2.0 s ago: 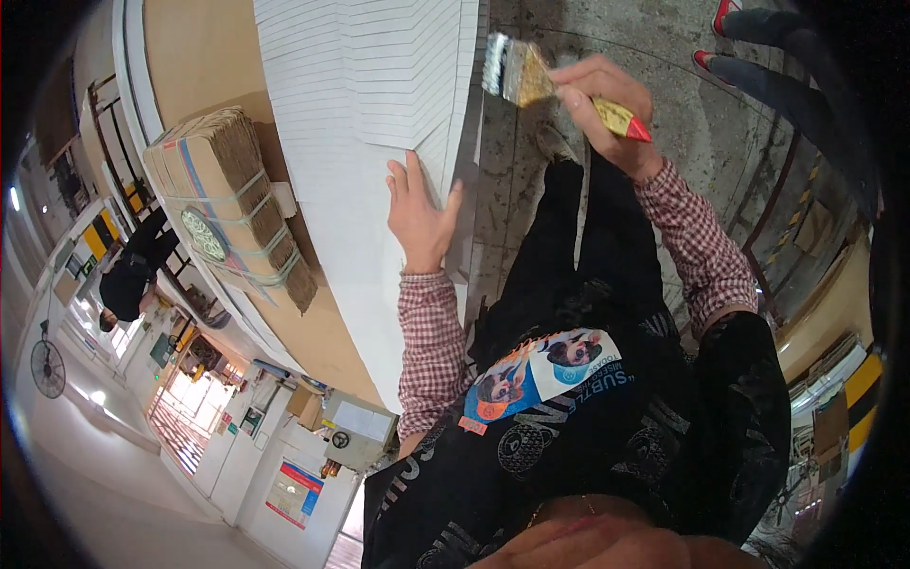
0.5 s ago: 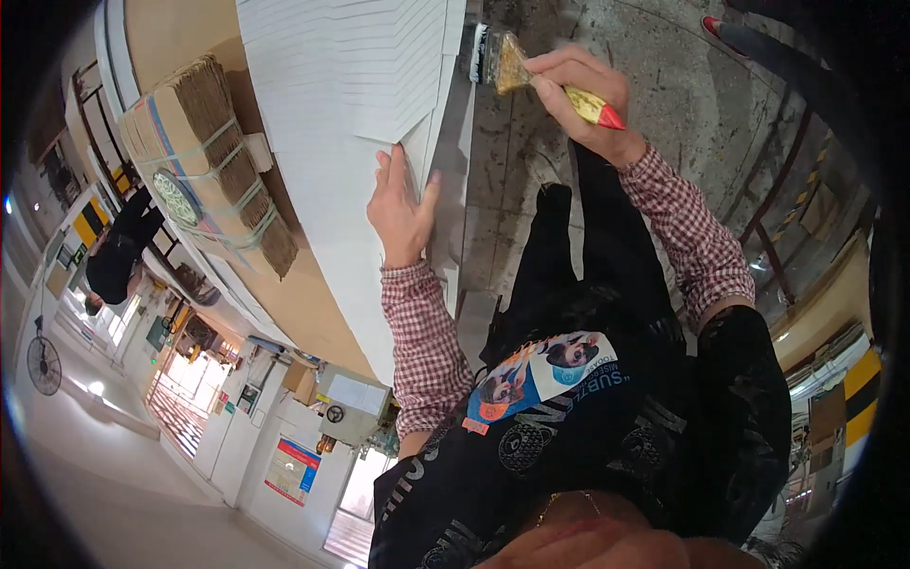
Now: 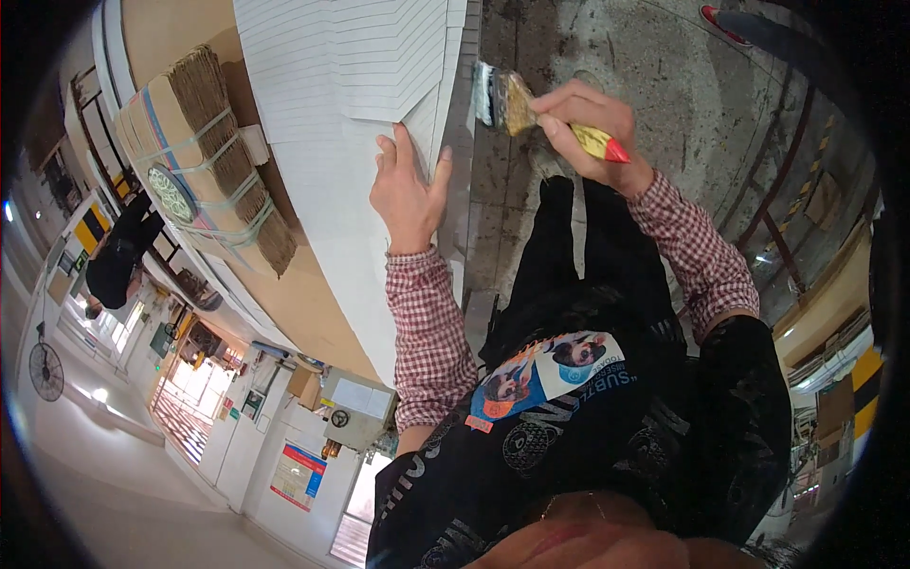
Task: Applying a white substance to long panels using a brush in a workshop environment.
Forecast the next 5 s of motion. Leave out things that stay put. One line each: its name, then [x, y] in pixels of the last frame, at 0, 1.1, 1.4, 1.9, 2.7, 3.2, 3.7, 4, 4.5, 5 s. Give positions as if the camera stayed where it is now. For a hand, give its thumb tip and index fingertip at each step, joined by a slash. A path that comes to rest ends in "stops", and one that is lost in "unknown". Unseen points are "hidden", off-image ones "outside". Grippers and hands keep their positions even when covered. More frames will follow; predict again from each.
paintbrush with yellow and red handle: [535, 110] [527, 151] [525, 180] [532, 194] [514, 215] [520, 233] [512, 242] [506, 243] [511, 265] [501, 261]
fanned stack of long white cardboard panels: [363, 114] [359, 147] [365, 154] [373, 170] [375, 186] [378, 200] [378, 218] [380, 222] [383, 234] [380, 241]
left hand: [446, 153]/[395, 124] [436, 202]/[395, 167] [447, 193]/[401, 159] [458, 222]/[399, 201] [447, 223]/[408, 196] [456, 248]/[400, 235] [444, 262]/[410, 235] [447, 257]/[410, 231] [462, 254]/[408, 251] [440, 281]/[408, 255]
right hand: [546, 121]/[544, 115] [536, 164]/[536, 159] [535, 187]/[534, 183] [542, 204]/[541, 194] [519, 220]/[518, 217] [532, 239]/[529, 236] [518, 251]/[520, 247] [512, 251]/[512, 243] [522, 271]/[520, 267] [503, 270]/[503, 265]

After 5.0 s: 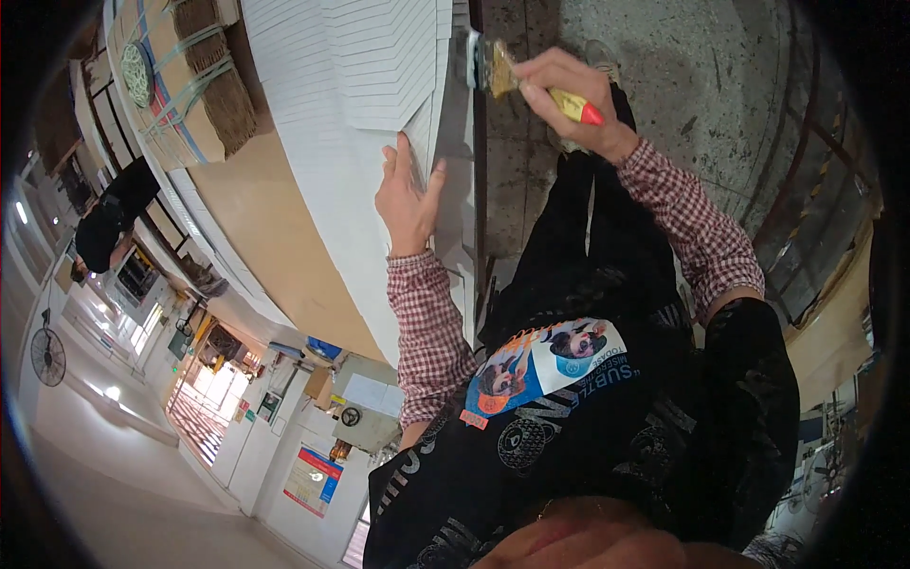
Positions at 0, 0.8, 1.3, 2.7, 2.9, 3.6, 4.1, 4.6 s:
paintbrush with yellow and red handle: [520, 77] [542, 117] [534, 100] [541, 133] [541, 167] [565, 179] [550, 159] [554, 177]
fanned stack of long white cardboard panels: [361, 121] [372, 137] [380, 152] [382, 166] [381, 157] [392, 152] [383, 160] [385, 155]
left hand: [443, 163]/[398, 133] [479, 149]/[413, 136] [459, 190]/[415, 163] [463, 207]/[422, 179] [465, 201]/[426, 174] [494, 181]/[439, 165] [475, 219]/[434, 192] [480, 208]/[441, 181]
right hand: [527, 91]/[526, 84] [559, 125]/[554, 118] [541, 114]/[542, 105] [550, 151]/[548, 143] [546, 174]/[545, 168] [578, 184]/[576, 182] [556, 172]/[556, 168] [556, 188]/[555, 182]

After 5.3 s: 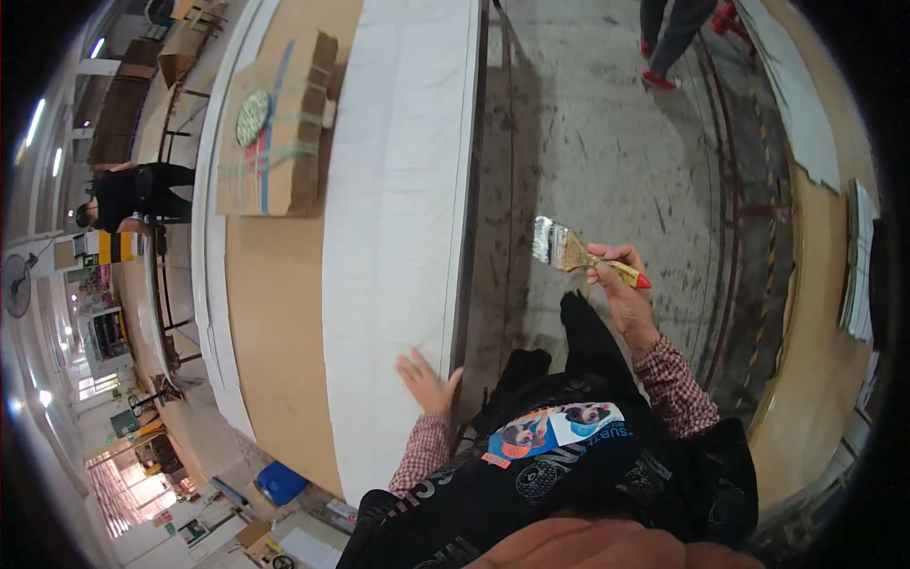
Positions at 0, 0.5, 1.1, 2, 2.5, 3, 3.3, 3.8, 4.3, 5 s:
paintbrush with yellow and red handle: [583, 253] [543, 26] outside outside outside outside outside [551, 32] [552, 212] [543, 316]
fanned stack of long white cardboard panels: [395, 228] [395, 228] [395, 228] [395, 228] [395, 228] [395, 228] [395, 228] [395, 228] [395, 228] [407, 332]
left hand: [458, 367]/[411, 350] [369, 300]/[341, 315] [416, 136]/[389, 158] unknown
right hand: [605, 262]/[606, 251] [576, 4]/[561, 7] outside outside outside outside outside [605, 4]/[583, 19] [592, 178]/[577, 186] [561, 307]/[557, 312]

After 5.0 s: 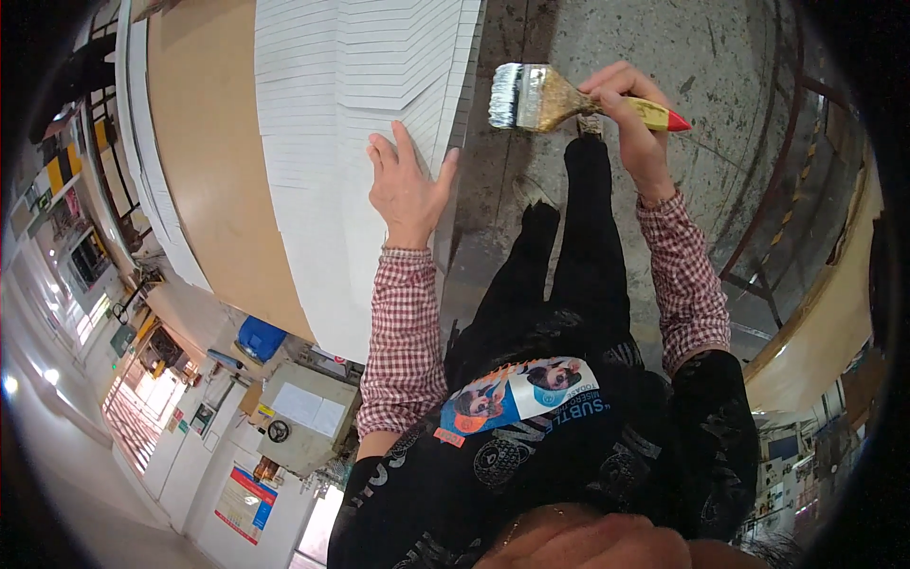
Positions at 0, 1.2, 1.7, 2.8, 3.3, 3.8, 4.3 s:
paintbrush with yellow and red handle: [576, 101] [553, 80] [557, 49] [553, 107] [546, 142] [567, 147] [560, 160]
fanned stack of long white cardboard panels: [358, 121] [363, 126] [365, 124] [360, 134] [362, 137] [370, 149] [364, 142]
left hand: [454, 155]/[393, 124] [443, 159]/[402, 126] [444, 157]/[402, 124] [444, 190]/[400, 152] [452, 183]/[403, 146] [471, 212]/[402, 187] [449, 217]/[411, 178]
right hand: [607, 92]/[598, 100] [572, 65]/[571, 77] [575, 40]/[574, 49] [568, 95]/[564, 100] [550, 134]/[556, 136] [581, 141]/[582, 143] [569, 153]/[570, 156]

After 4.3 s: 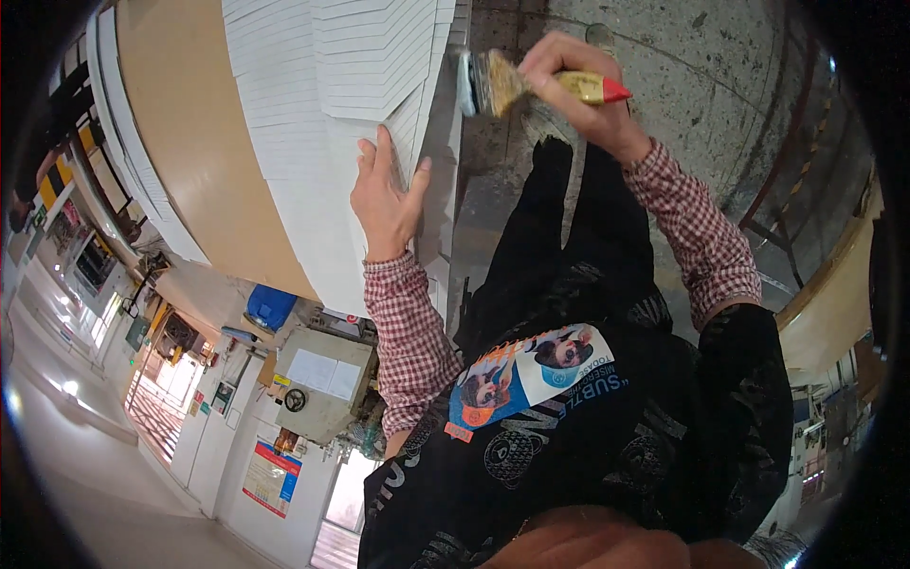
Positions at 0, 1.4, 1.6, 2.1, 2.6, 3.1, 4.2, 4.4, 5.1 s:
paintbrush with yellow and red handle: [529, 85] [553, 39] [548, 111] [541, 106] [550, 130] [551, 106] [555, 147] [556, 127] [532, 167]
fanned stack of long white cardboard panels: [338, 100] [348, 127] [350, 131] [348, 136] stops
left hand: [424, 162]/[381, 127] [430, 199]/[386, 167] [432, 187]/[389, 156] [437, 172]/[388, 142] [461, 158]/[395, 138] [439, 209]/[390, 175] [468, 194]/[395, 178] [449, 212]/[393, 179] [440, 197]/[394, 164]
right hand: [537, 77]/[541, 81] [563, 26]/[566, 36] [559, 102]/[558, 107] [557, 97]/[558, 102] [563, 126]/[566, 127] [607, 126]/[596, 119] [566, 148]/[571, 146] [567, 130]/[571, 132] [537, 165]/[545, 163]

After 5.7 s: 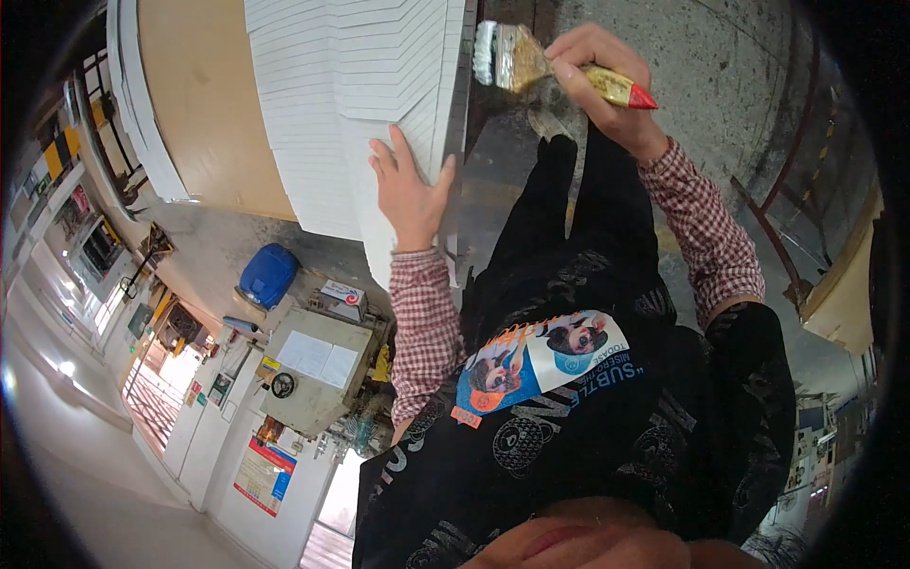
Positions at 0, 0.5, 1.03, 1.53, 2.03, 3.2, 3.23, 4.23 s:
paintbrush with yellow and red handle: [552, 67] [541, 98] [551, 117] [544, 105] [537, 139] [551, 161] [541, 167] [555, 216]
fanned stack of long white cardboard panels: [355, 92] [354, 97] [357, 107] [364, 116] [360, 118] [374, 126] [371, 129] [384, 142]
left hand: [452, 159]/[387, 127] [441, 148]/[395, 113] [465, 144]/[401, 116] [451, 193]/[393, 166] [442, 185]/[400, 154] [450, 204]/[417, 166] [449, 203]/[415, 166] [478, 208]/[426, 182]
right hand: [561, 70]/[566, 70] [545, 91]/[556, 93] [559, 119]/[565, 119] [552, 107]/[557, 106] [541, 137]/[549, 137] [578, 172]/[583, 170] [565, 174]/[570, 172] [565, 219]/[567, 218]

